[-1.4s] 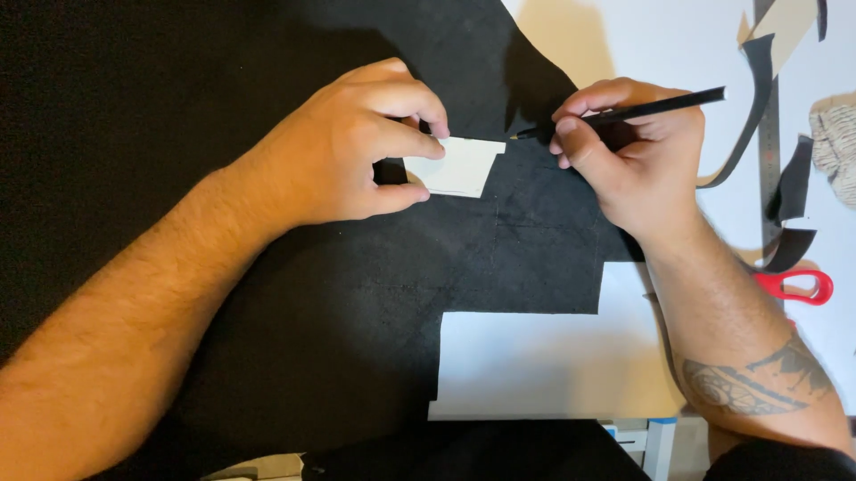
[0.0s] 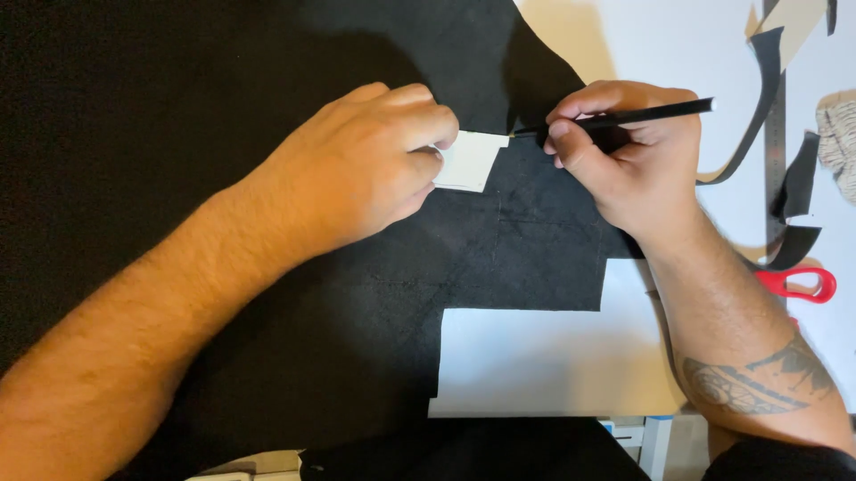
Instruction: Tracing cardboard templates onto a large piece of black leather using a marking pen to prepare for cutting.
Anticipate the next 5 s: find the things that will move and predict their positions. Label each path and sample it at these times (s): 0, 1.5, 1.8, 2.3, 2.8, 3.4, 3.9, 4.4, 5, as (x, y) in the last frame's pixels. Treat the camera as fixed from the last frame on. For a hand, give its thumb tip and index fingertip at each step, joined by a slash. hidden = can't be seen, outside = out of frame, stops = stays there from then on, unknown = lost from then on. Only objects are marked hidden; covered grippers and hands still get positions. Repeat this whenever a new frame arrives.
black marking pen: (614, 119) (629, 127) (621, 130) (517, 124) (488, 119) (497, 103) (482, 73) (474, 83) (474, 84)
left hand: (427, 169)/(396, 181) (461, 264)/(451, 182) (462, 265)/(451, 184) (463, 269)/(446, 179) (479, 282)/(448, 182) (481, 283)/(445, 183) (475, 279)/(451, 175) stops
right hand: (553, 118)/(559, 127) (571, 124)/(573, 126) (560, 125)/(563, 131) (455, 122)/(457, 123) (435, 119)/(438, 119) (445, 104)/(444, 107) (431, 86)/(437, 95) (419, 95)/(426, 102) (419, 93)/(427, 103)

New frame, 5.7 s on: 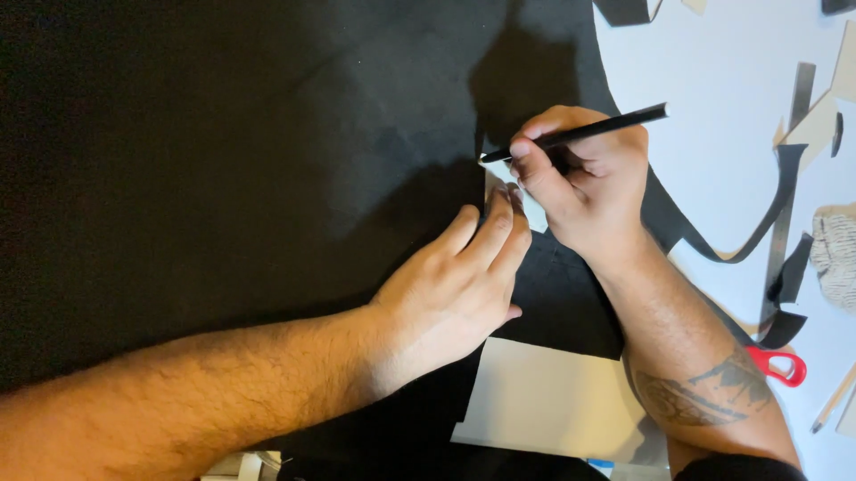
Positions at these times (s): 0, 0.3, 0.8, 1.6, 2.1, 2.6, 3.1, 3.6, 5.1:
small tabbed cardboard template: (516, 192) (515, 192) (516, 193) (514, 190) (499, 181) (519, 186) (529, 188) stops
black marking pen: (574, 135) (574, 135) (571, 140) (572, 139) (562, 148) (646, 120) (688, 223) (655, 235) (574, 259)
left hand: (518, 307)/(521, 208) (518, 308)/(520, 203) (516, 308)/(519, 202) (519, 303)/(504, 210) (522, 306)/(486, 234) (516, 300)/(498, 216) (482, 161)/(541, 167) (490, 156)/(535, 163) (490, 168)/(507, 185)
right hand: (519, 131)/(520, 147) (518, 135)/(522, 144) (519, 141)/(523, 149) (518, 149)/(519, 157) (508, 170)/(510, 179) (572, 130)/(580, 143) (632, 208)/(635, 212) (596, 219)/(598, 226) (532, 247)/(525, 235)

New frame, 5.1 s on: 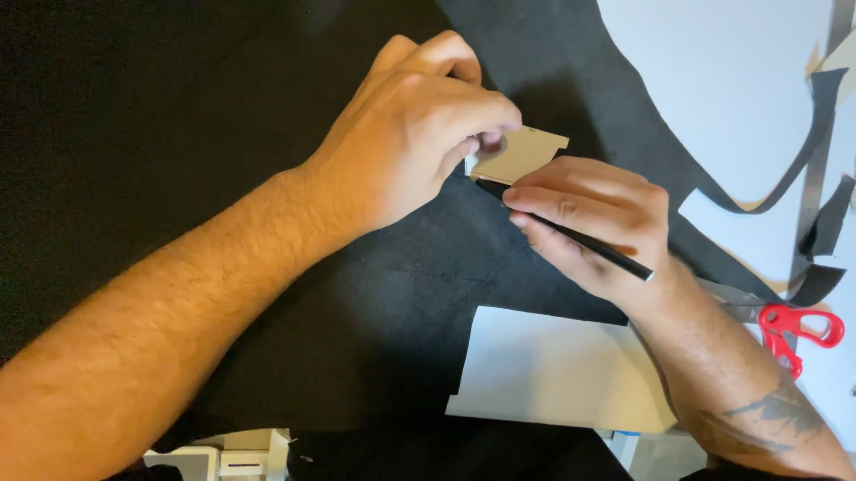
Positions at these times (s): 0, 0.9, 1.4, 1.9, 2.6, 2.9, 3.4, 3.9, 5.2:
small tabbed cardboard template: (514, 154) (530, 152) (536, 153) (540, 157) stops
black marking pen: (563, 227) (712, 185) (640, 196) (652, 148) (656, 146) (677, 124) (680, 125) (686, 120) (691, 123)
left hand: (471, 132)/(488, 150) (509, 154)/(513, 168) (514, 168)/(494, 180) (530, 173)/(508, 174) (531, 176)/(506, 177) (528, 174)/(504, 178) (524, 172)/(518, 172) (524, 172)/(512, 174) (523, 176)/(520, 168)
right hand: (515, 216)/(510, 203) (618, 169)/(617, 170) (572, 195)/(576, 193) (589, 154)/(588, 156) (591, 152)/(588, 153) (607, 133)/(606, 130) (608, 127)/(608, 133) (613, 124)/(611, 134) (620, 121)/(617, 127)

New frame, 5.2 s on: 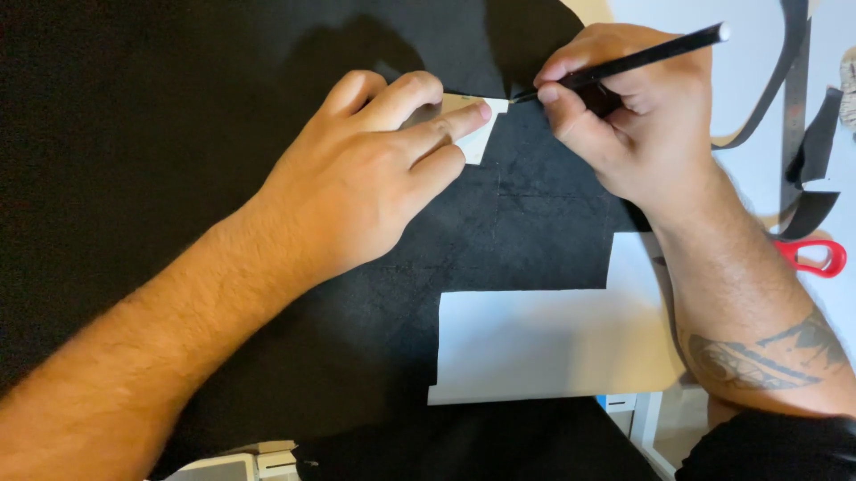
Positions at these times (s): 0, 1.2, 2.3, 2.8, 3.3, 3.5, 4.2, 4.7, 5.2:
small tabbed cardboard template: (469, 131) (445, 123) outside outside outside outside (703, 4) stops
black marking pen: (621, 65) (571, 108) (717, 53) outside outside outside outside (788, 102) (775, 133)
left hand: (447, 155)/(447, 146) (451, 168)/(442, 172) outside outside outside outside outside outside (116, 351)/(17, 225)
right hand: (544, 77)/(546, 84) (501, 113)/(500, 96) (666, 24)/(666, 5) outside unknown

